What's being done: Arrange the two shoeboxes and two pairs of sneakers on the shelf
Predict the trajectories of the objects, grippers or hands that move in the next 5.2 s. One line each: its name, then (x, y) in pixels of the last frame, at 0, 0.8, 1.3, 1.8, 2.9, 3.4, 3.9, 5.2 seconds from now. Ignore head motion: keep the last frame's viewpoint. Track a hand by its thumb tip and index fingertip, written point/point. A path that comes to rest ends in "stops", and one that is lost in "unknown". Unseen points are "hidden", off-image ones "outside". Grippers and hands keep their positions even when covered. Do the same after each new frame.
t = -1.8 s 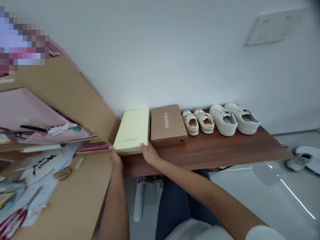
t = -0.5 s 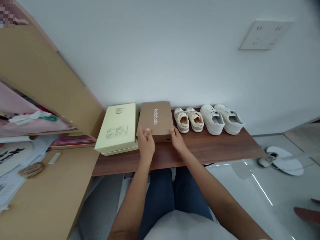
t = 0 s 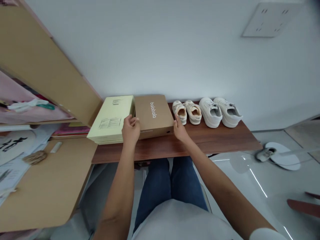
large white sneaker: (210, 112) (210, 112) (210, 112) (210, 112) (214, 111) (212, 113) (213, 112) (217, 115)
large white sneaker: (228, 112) (228, 112) (228, 112) (228, 112) (230, 110) (228, 111) (228, 110) (235, 113)
left hand: (138, 119)/(133, 115) (144, 125)/(136, 122) (188, 118)/(184, 112) (178, 117)/(175, 117) (219, 131)/(215, 118) (218, 130)/(214, 118) (218, 129)/(213, 118) (156, 133)/(143, 130)
right hand: (172, 120)/(173, 115) (177, 119)/(173, 116) (195, 117)/(197, 115) (209, 123)/(209, 121) (227, 120)/(236, 114) (226, 121)/(236, 113) (226, 121)/(236, 113) (225, 127)/(228, 116)

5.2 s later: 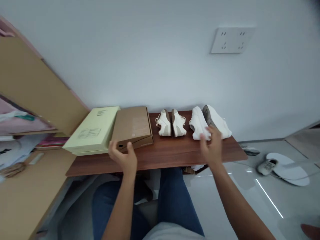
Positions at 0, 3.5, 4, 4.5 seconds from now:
pale yellow shoebox: (94, 131) (93, 132) (95, 129) (85, 133)
left hand: (131, 145)/(118, 141) (83, 142)/(92, 140) (71, 143)/(86, 142) (60, 138)/(68, 139)
right hand: (201, 137)/(204, 127) (85, 135)/(100, 121) (97, 130)/(106, 122) (83, 138)/(103, 126)

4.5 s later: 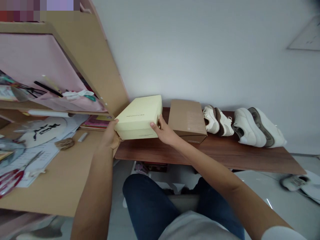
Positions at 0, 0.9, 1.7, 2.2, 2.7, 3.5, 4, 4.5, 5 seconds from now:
brown cardboard shoebox: (187, 120) (187, 120) (186, 119) (182, 113) (181, 113) (186, 113) (185, 111) (183, 117) (179, 117)
right hand: (149, 123)/(156, 113) (167, 133)/(174, 116) (199, 126)/(199, 119) (199, 124)/(199, 119) (194, 122)/(183, 123) (201, 112)/(203, 102) (210, 118)/(202, 113) (204, 127)/(194, 122) (198, 129)/(194, 124)

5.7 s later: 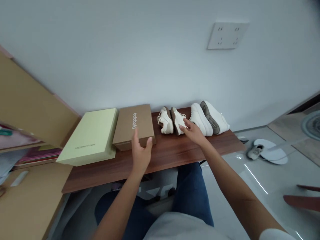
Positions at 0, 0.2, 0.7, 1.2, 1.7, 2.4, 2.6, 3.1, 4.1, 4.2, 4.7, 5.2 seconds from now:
large white sneaker: (201, 119) (201, 119) (201, 119) (201, 119) (201, 119) (201, 119) (201, 119) (199, 120) (200, 116) (199, 116) (195, 116) (193, 116)
large white sneaker: (215, 118) (215, 118) (215, 118) (215, 118) (215, 118) (215, 118) (215, 118) (215, 117) (215, 115) (214, 116) (210, 114) (209, 114)
left hand: (150, 139)/(136, 128) (170, 134)/(161, 123) (169, 132)/(164, 128) (170, 130)/(170, 125) (167, 131)/(169, 127) (167, 129)/(167, 124) (178, 125)/(178, 118) (202, 135)/(197, 132) (204, 127)/(201, 124) (206, 126)/(203, 121) (204, 127)/(204, 123) (201, 127)/(201, 124)
right hand: (179, 126)/(182, 117) (181, 129)/(183, 120) (179, 132)/(181, 128) (179, 128)/(179, 123) (176, 129)/(175, 124) (175, 128)/(173, 123) (180, 123)/(179, 120) (220, 121)/(223, 115) (220, 125)/(221, 123) (220, 126)/(220, 122) (214, 125)/(214, 120) (213, 124)/(211, 120)

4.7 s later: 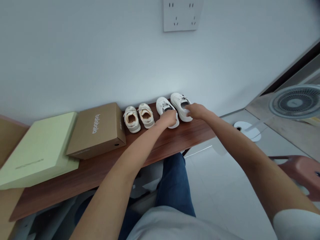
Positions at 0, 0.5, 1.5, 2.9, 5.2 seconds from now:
pale yellow shoebox: (41, 150) (41, 150) (41, 150) (30, 152) hidden
left hand: (175, 121)/(175, 117) (173, 121)/(174, 117) (177, 123)/(175, 113) outside unknown
right hand: (186, 117)/(185, 113) (186, 117)/(184, 112) (182, 115)/(180, 109) (41, 177)/(46, 175) (145, 126)/(147, 121)

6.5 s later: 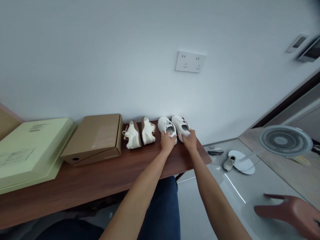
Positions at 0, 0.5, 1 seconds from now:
left hand: (176, 136)/(172, 136) (172, 137)/(171, 139) (159, 158)/(152, 147)
right hand: (183, 134)/(188, 131) (195, 133)/(196, 133) (194, 141)/(202, 138)

